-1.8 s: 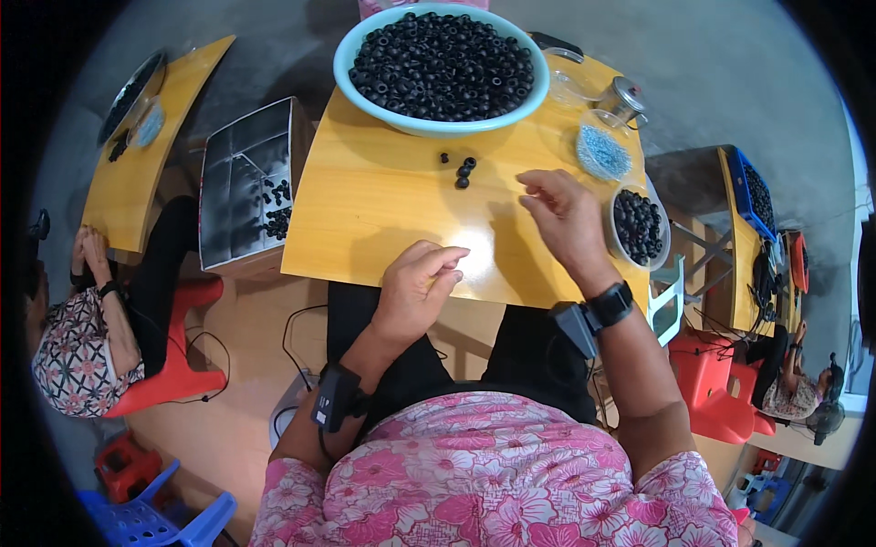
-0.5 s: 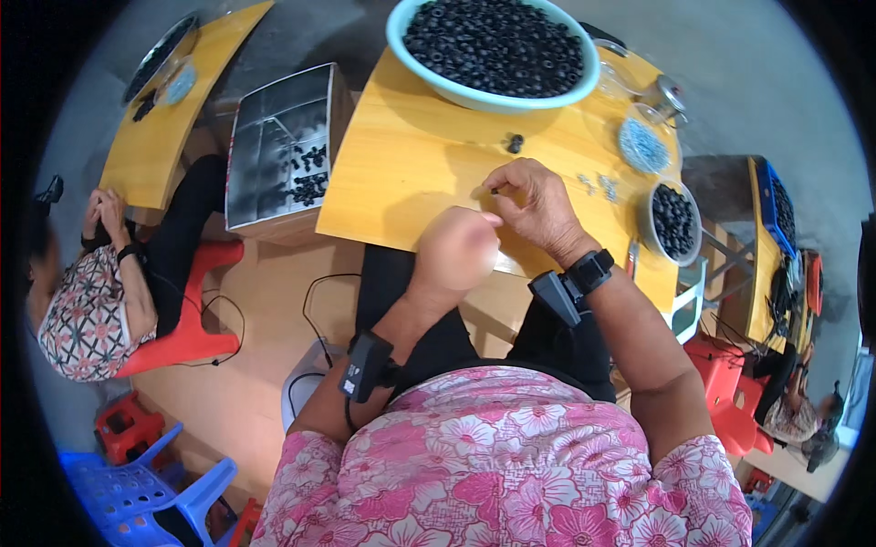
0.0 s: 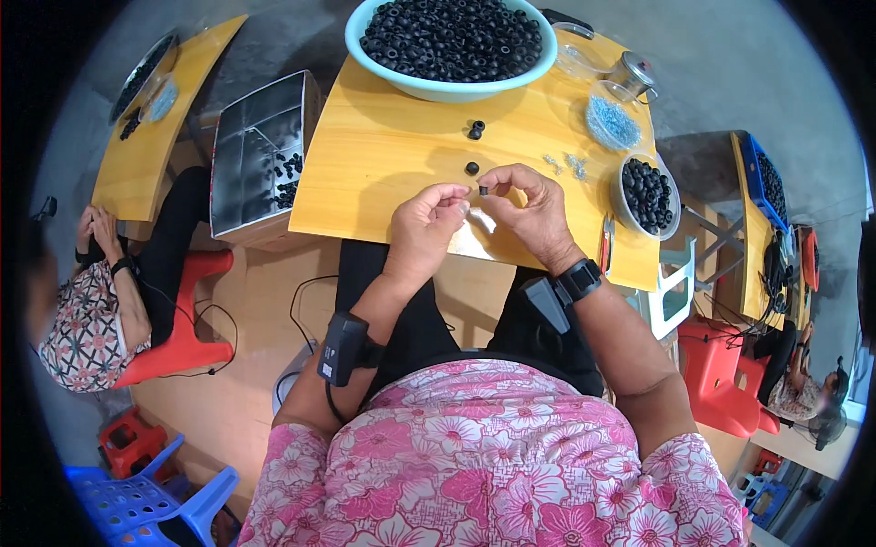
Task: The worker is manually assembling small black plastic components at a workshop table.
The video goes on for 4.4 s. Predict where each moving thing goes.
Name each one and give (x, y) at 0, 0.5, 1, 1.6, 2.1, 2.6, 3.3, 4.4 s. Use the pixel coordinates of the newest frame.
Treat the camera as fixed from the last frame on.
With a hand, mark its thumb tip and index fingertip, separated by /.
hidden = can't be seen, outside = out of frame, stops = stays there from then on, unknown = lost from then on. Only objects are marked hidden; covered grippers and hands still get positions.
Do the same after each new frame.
small black plastic insert: (483, 190) (471, 211) (485, 203) stops
round black plastic cap: (472, 168) (472, 168) (472, 168) (476, 181) (470, 187) stops
tiny metal spring: hidden hidden hidden hidden (557, 183) (558, 183) (561, 180) (521, 179)
left hand: (462, 206)/(464, 189) (465, 208)/(467, 200) (465, 189)/(466, 158) (469, 196)/(466, 181) stops
right hand: (489, 200)/(486, 185) (473, 220)/(473, 206) (488, 214)/(490, 203) (566, 182)/(566, 172) (572, 193)/(569, 190) (573, 188)/(568, 188) (573, 187)/(571, 191) (550, 188)/(547, 180)

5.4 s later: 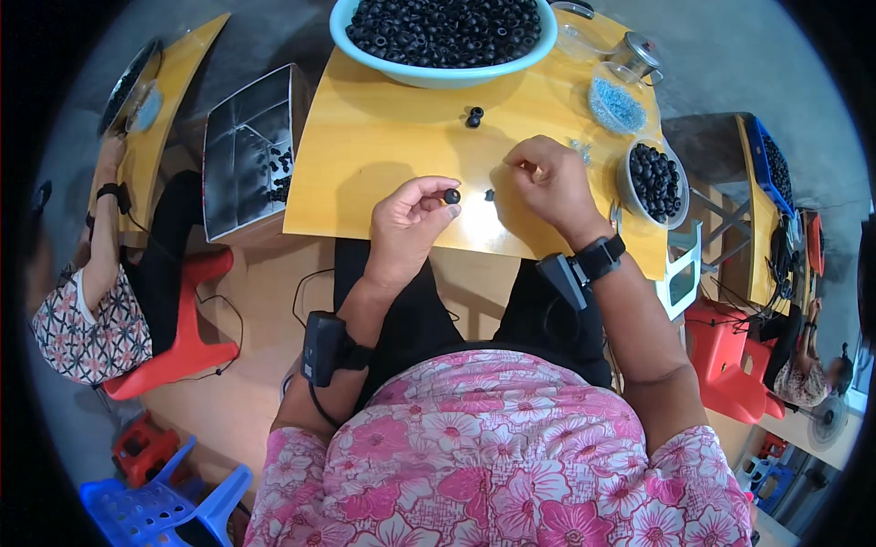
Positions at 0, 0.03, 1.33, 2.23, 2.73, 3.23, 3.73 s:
round black plastic cap: (450, 197) (450, 198) (481, 252) (478, 253) (472, 247) (474, 235) (473, 205)
tiny metal spring: (505, 163) (502, 165) (486, 245) hidden hidden hidden hidden
left hand: (453, 209)/(456, 184) (453, 211)/(456, 185) (469, 250)/(482, 247) (469, 255)/(477, 248) (464, 247)/(471, 243) (463, 234)/(471, 228) (466, 209)/(469, 198)
right hand: (517, 166)/(513, 162) (516, 171)/(511, 164) (495, 248)/(492, 241) (498, 209)/(502, 197) (494, 202)/(493, 195) (496, 201)/(493, 191) (498, 210)/(487, 207)

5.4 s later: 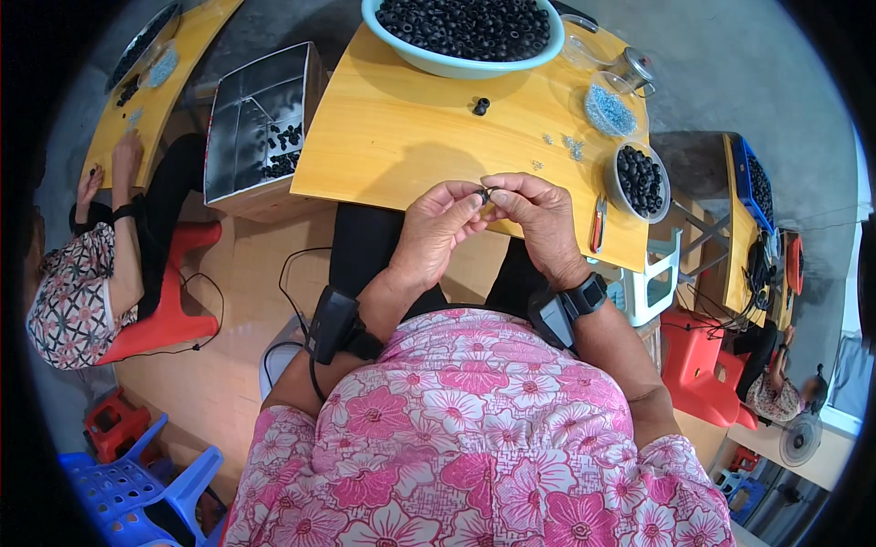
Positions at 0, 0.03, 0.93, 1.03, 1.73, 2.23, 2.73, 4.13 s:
small black plastic insert: (487, 194) (487, 194) (485, 197) (485, 197) (483, 202) (480, 205) (480, 205) (484, 213)
round black plastic cap: (482, 196) (482, 196) (481, 198) (481, 199) (478, 202) (476, 205) (476, 204) (478, 213)
left hand: (473, 198)/(479, 193) (473, 198)/(479, 193) (471, 199)/(477, 195) (470, 199)/(477, 195) (468, 200)/(475, 200) (463, 203)/(473, 202) (466, 208)/(474, 201) (475, 219)/(476, 205)
right hand: (496, 195)/(486, 183) (496, 195)/(485, 183) (492, 199)/(480, 187) (493, 197)/(480, 186) (491, 194)/(476, 192) (489, 196)/(473, 195) (486, 198)/(478, 197) (494, 205)/(480, 222)

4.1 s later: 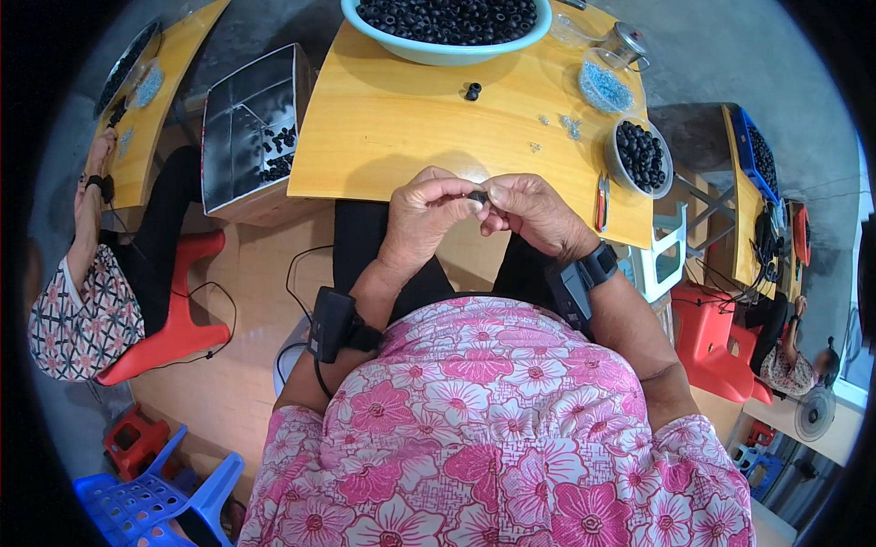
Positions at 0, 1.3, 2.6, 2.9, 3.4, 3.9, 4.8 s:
left hand: (474, 205)/(475, 190) (490, 214)/(487, 171) (487, 208)/(488, 176) (486, 210)/(486, 177) (488, 208)/(486, 178) (477, 202)/(477, 170) (476, 203)/(478, 189)
right hand: (493, 189)/(480, 207) (482, 203)/(477, 188) (480, 201)/(480, 188) (480, 203)/(477, 192) (482, 202)/(477, 191) (499, 181)/(481, 196) (498, 184)/(490, 191)

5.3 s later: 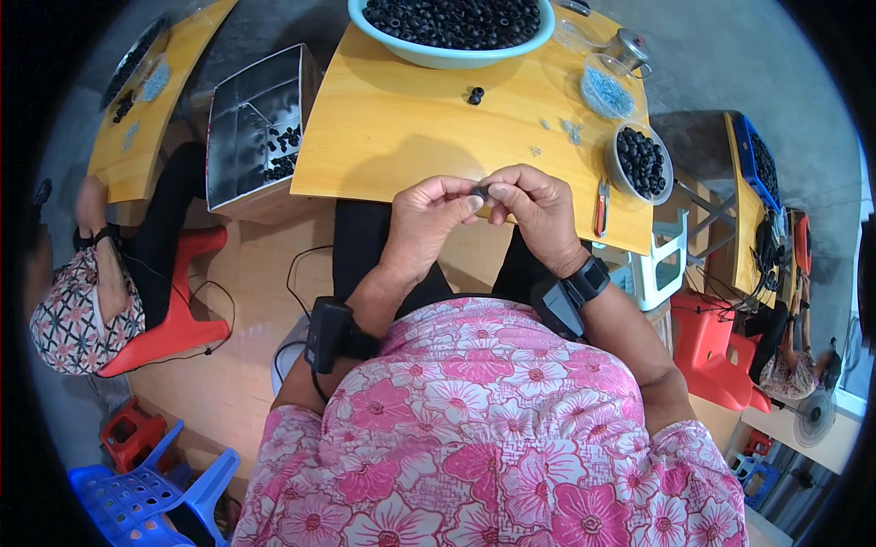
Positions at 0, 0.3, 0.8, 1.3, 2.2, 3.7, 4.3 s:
left hand: (474, 200)/(476, 188) (474, 202)/(476, 189) (473, 201)/(475, 190) (476, 203)/(476, 190) (474, 204)/(472, 190) (495, 219)/(492, 175) (499, 219)/(499, 178)
right hand: (492, 187)/(486, 189) (490, 189)/(485, 193) (488, 195)/(485, 192) (490, 194)/(484, 190) (492, 190)/(483, 192) (490, 212)/(481, 201) (491, 214)/(488, 199)

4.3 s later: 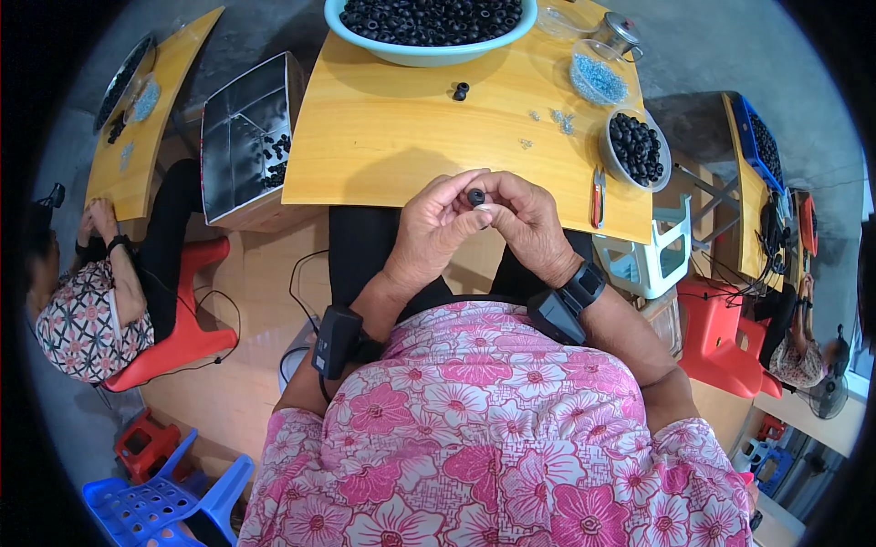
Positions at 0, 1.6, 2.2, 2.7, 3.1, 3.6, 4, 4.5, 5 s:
small black plastic insert: hidden hidden hidden hidden hidden hidden (410, 38) (459, 82) (482, 168)
left hand: (486, 213)/(485, 172) (447, 176)/(448, 152) (448, 179)/(452, 156) (448, 182)/(453, 161) (453, 187)/(457, 162) (453, 184)/(456, 158) (453, 189)/(454, 164) (446, 173)/(450, 163) (472, 170)/(477, 174)
right hand: (478, 209)/(474, 194) (602, 98)/(598, 88) (491, 35)/(481, 25) (460, 35)/(450, 24) (432, 43)/(421, 33) (423, 43)/(417, 34) (421, 40)/(416, 35) (466, 78)/(457, 78) (490, 174)/(482, 168)

